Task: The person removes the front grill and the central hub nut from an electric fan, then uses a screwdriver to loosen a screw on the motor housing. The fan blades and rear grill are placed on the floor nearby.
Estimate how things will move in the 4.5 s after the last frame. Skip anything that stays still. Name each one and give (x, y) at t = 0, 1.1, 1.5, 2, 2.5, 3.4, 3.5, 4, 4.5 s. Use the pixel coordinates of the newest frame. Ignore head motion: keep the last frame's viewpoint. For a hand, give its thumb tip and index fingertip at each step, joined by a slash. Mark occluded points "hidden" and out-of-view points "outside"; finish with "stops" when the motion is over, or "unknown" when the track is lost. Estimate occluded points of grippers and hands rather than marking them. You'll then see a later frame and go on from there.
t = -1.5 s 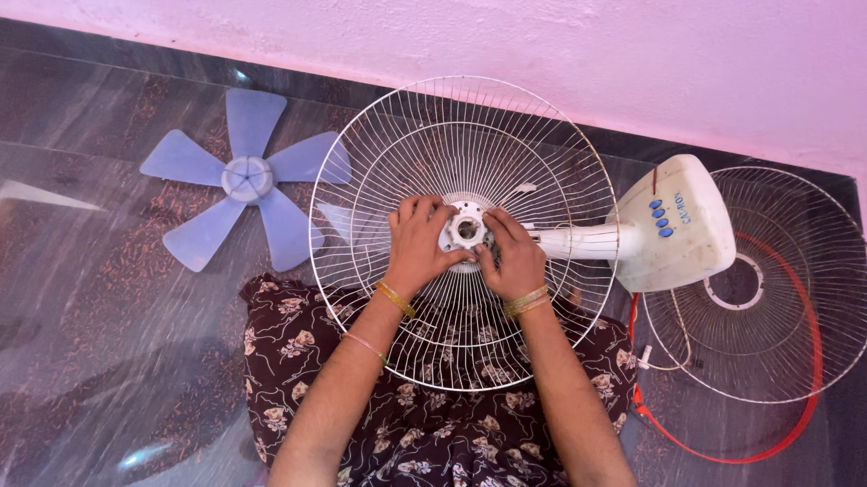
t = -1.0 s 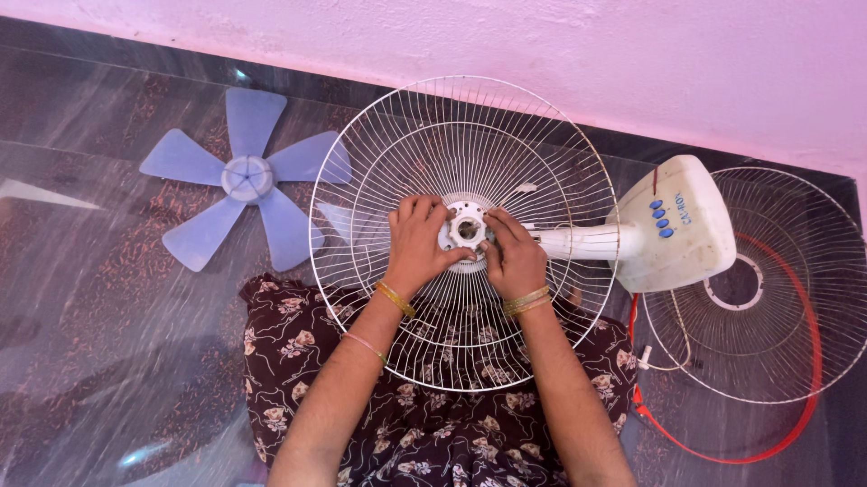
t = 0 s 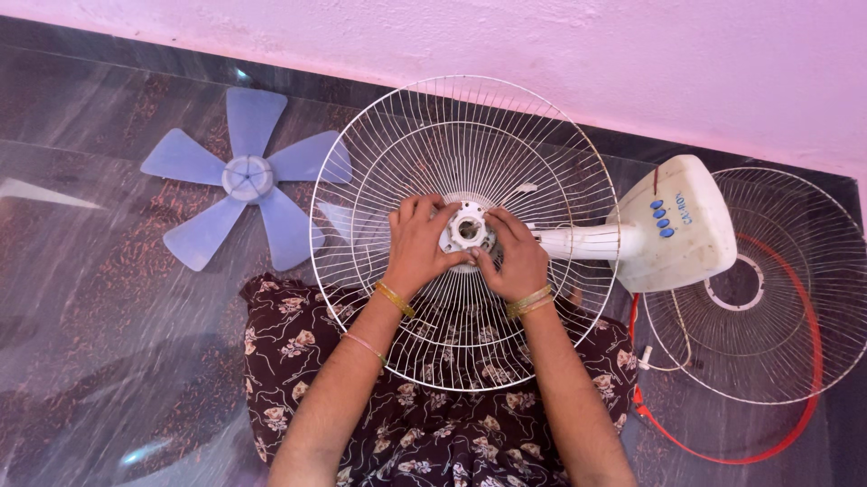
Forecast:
left hand: (476, 264)/(457, 206) (474, 262)/(447, 224) (475, 267)/(457, 204) (474, 262)/(456, 214) (476, 261)/(448, 221) (472, 262)/(456, 214) (473, 260)/(454, 216) (474, 261)/(448, 223) (473, 265)/(457, 203)
right hand: (476, 250)/(487, 217) (491, 240)/(488, 216) (479, 248)/(487, 217) (483, 246)/(487, 217) (491, 242)/(489, 217) (480, 249)/(487, 216) (481, 248)/(487, 215) (490, 239)/(490, 215) (482, 248)/(488, 216)

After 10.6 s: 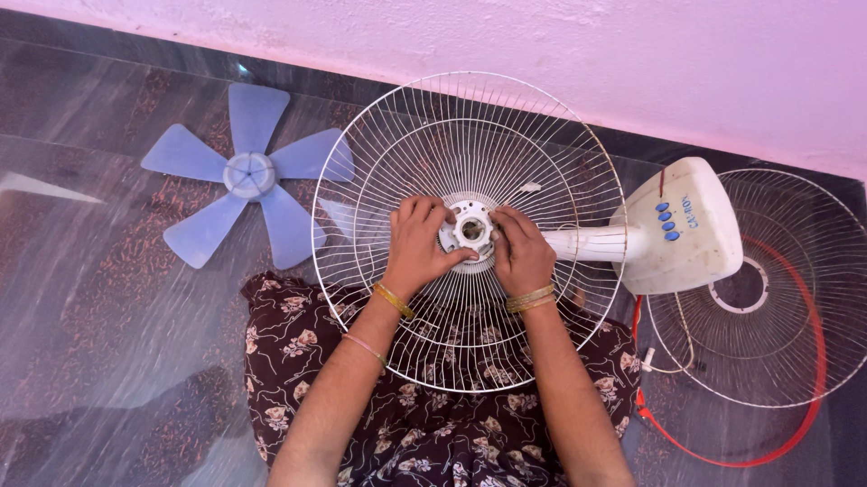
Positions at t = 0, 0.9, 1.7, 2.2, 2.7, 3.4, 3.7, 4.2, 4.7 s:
left hand: (478, 259)/(448, 222) (473, 259)/(457, 213) (476, 257)/(455, 213) (477, 255)/(456, 213) (477, 253)/(458, 210) stops

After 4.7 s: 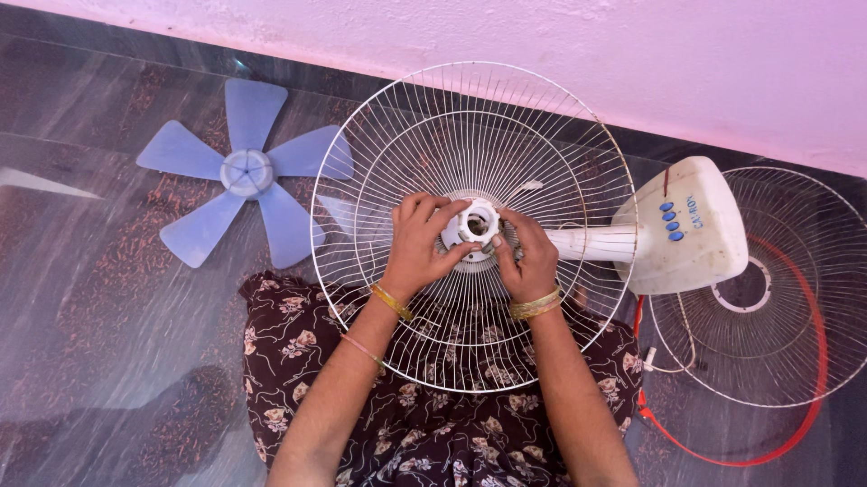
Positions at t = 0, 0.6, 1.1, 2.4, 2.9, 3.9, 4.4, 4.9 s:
white plastic ring nut: (478, 223) (478, 221) (479, 220) (467, 207) (445, 196) (391, 177) (354, 164) (321, 153)
left hand: (481, 251)/(464, 204) (478, 248)/(465, 199) (479, 248)/(467, 195) (461, 235)/(452, 181) (431, 217)/(428, 169) (377, 189)/(359, 158) (341, 180)/(329, 170) (310, 169)/(295, 161)
right hand: (496, 232)/(503, 209) (496, 237)/(503, 208) (499, 234)/(505, 208) (483, 216)/(491, 195) (464, 205)/(470, 185) (411, 185)/(413, 161) (370, 167)/(371, 146) (336, 151)/(335, 131)

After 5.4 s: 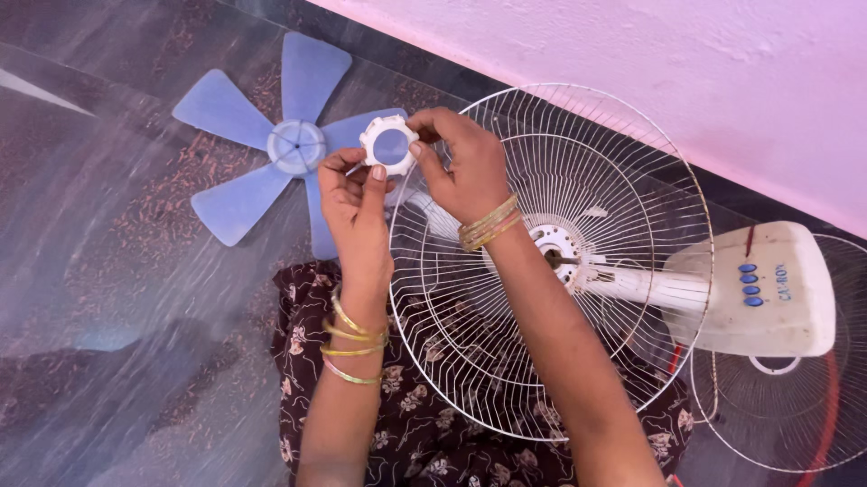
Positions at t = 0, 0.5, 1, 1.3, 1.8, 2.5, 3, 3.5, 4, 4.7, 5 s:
white plastic ring nut: (390, 145) (354, 130) (366, 136) stops
left hand: (379, 166)/(361, 154) (343, 142)/(331, 132) (359, 146)/(349, 139) (361, 150)/(352, 143) (364, 161)/(356, 140) (364, 159)/(354, 142) (367, 132)/(363, 97) (501, 216)/(503, 158) (561, 286)/(569, 230) (527, 308)/(536, 268) (521, 309)/(532, 277)
right hand: (415, 147)/(414, 125) (386, 127)/(376, 113) (387, 125)/(392, 125) (389, 137)/(391, 131) (387, 145)/(391, 137) (373, 127)/(380, 127) (429, 71)/(419, 54) (557, 181)/(549, 157) (606, 265)/(601, 236) (574, 275)/(576, 254) (571, 270)/(576, 256)

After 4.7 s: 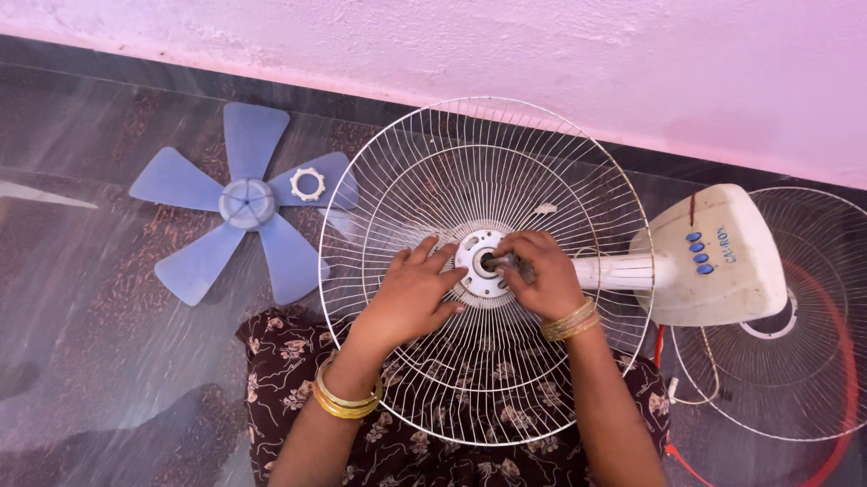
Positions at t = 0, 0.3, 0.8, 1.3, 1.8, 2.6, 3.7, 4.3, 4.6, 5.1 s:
left hand: (462, 312)/(465, 271) (458, 314)/(464, 281) (457, 313)/(463, 280) (457, 313)/(463, 278) (457, 312)/(464, 277) (458, 311)/(463, 278) (451, 306)/(454, 277) (438, 293)/(438, 271) stops
right hand: (503, 271)/(499, 252) (499, 268)/(501, 253) (502, 275)/(501, 263) (493, 277)/(499, 253) (487, 279)/(492, 247) (484, 280)/(489, 247) (534, 262)/(528, 247) (504, 270)/(504, 250) (468, 279)/(459, 262) (471, 280)/(458, 266)

